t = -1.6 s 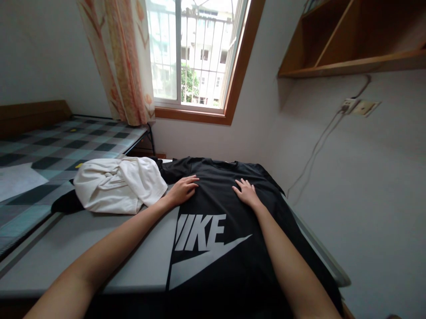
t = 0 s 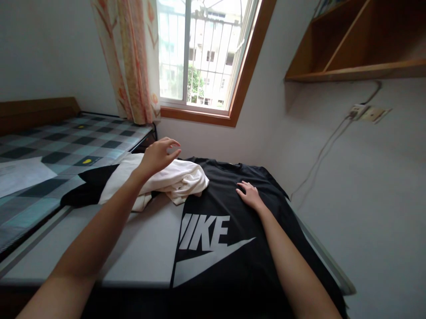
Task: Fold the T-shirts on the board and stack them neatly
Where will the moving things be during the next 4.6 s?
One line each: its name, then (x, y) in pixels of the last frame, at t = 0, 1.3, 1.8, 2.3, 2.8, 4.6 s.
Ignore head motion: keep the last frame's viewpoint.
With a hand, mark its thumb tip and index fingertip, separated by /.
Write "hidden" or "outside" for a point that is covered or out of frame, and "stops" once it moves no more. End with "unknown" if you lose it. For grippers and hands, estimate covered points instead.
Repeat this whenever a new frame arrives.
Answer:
white T-shirt: (163, 182) (172, 187) (230, 161) (229, 189) (231, 186) (253, 173)
left hand: (182, 153)/(180, 149) (204, 174)/(208, 163) (191, 192)/(198, 177) (191, 196)/(193, 187) (189, 179)/(191, 177) (201, 168)/(200, 164)
right hand: (237, 189)/(237, 185) (192, 173)/(190, 167) (263, 125)/(250, 125) (259, 189)/(256, 181) (209, 211)/(207, 207) unknown

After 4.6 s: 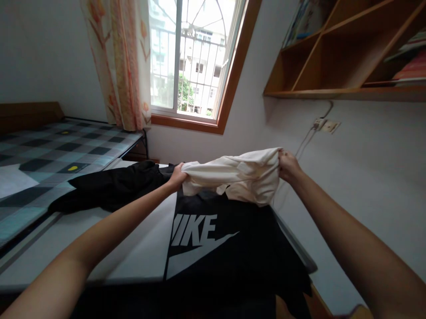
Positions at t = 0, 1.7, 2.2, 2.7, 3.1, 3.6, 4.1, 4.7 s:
white T-shirt: (234, 175) (246, 196) (244, 150) (228, 201) (218, 235) (217, 233) (214, 241) (217, 245)
left hand: (191, 172)/(190, 169) (217, 208)/(220, 197) (210, 134)/(214, 131) unknown

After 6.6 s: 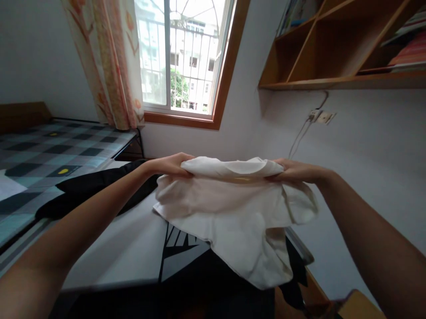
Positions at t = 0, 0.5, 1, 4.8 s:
white T-shirt: (233, 208) (219, 235) (219, 229) (210, 221)
left hand: (192, 176)/(196, 173) (192, 180)/(199, 178) (185, 182)/(182, 182) (161, 165)/(155, 163)
right hand: (267, 181)/(257, 178) (277, 174)/(261, 173) (254, 184)/(254, 181) (238, 182)/(243, 179)

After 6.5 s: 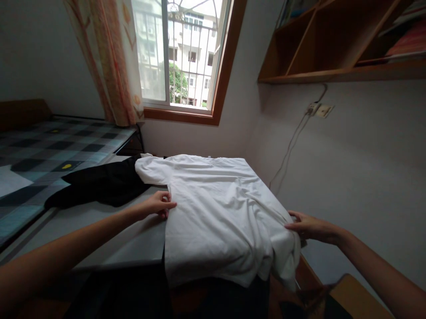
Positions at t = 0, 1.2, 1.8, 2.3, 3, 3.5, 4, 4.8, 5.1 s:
white T-shirt: (220, 213) (218, 210) (205, 213) (205, 213) (205, 213) (204, 209) (206, 219) stops
black T-shirt with pink lettering: (103, 184) (103, 184) (103, 184) (103, 184) (103, 184) (103, 184) (106, 183) (169, 155) (180, 179)
left hand: (180, 205)/(171, 202) (184, 185)/(184, 179) (188, 188)/(188, 179) (174, 176)/(174, 169) (169, 177)/(168, 169) (162, 175)/(162, 164) (126, 177)/(123, 164) (167, 124)/(156, 121) (169, 139)/(167, 139)

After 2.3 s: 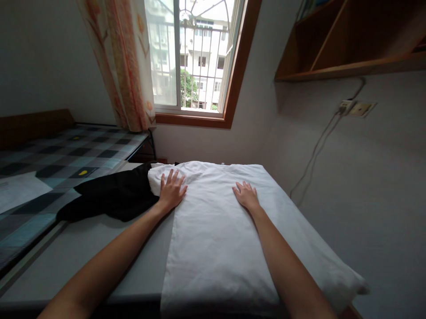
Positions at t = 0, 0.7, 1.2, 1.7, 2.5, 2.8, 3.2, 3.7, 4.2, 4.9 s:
white T-shirt: (218, 229) (218, 229) (222, 233) (240, 284) stops
black T-shirt with pink lettering: (113, 195) (113, 195) (113, 195) (115, 196) (185, 173) (197, 203) (200, 172) (206, 212) (205, 212) (214, 190)
left hand: (186, 187)/(185, 178) (181, 187)/(179, 178) (173, 186)/(173, 173) (136, 187)/(134, 173) (179, 131)/(167, 129) (181, 149)/(179, 147) (137, 110)/(131, 109) (146, 196)/(155, 188) (160, 206)/(166, 198) (148, 163)/(147, 161)

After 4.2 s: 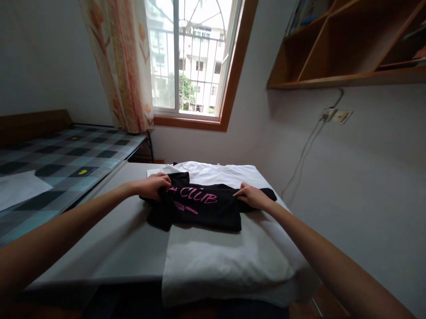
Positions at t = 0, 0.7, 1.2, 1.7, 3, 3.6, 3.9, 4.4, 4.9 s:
black T-shirt with pink lettering: (202, 205) (210, 184) (198, 209) (201, 209) (208, 214) (214, 195) (210, 212) (214, 198) (233, 157)
left hand: (161, 200)/(166, 194) (151, 161)/(150, 159) (158, 175)/(165, 168) unknown
right hand: (239, 197)/(234, 197) (265, 164)/(265, 165) (270, 177)/(271, 187) (256, 195)/(255, 191) (253, 209)/(250, 201) (262, 171)/(263, 165) (252, 204)/(247, 197) (250, 196)/(243, 188) unknown

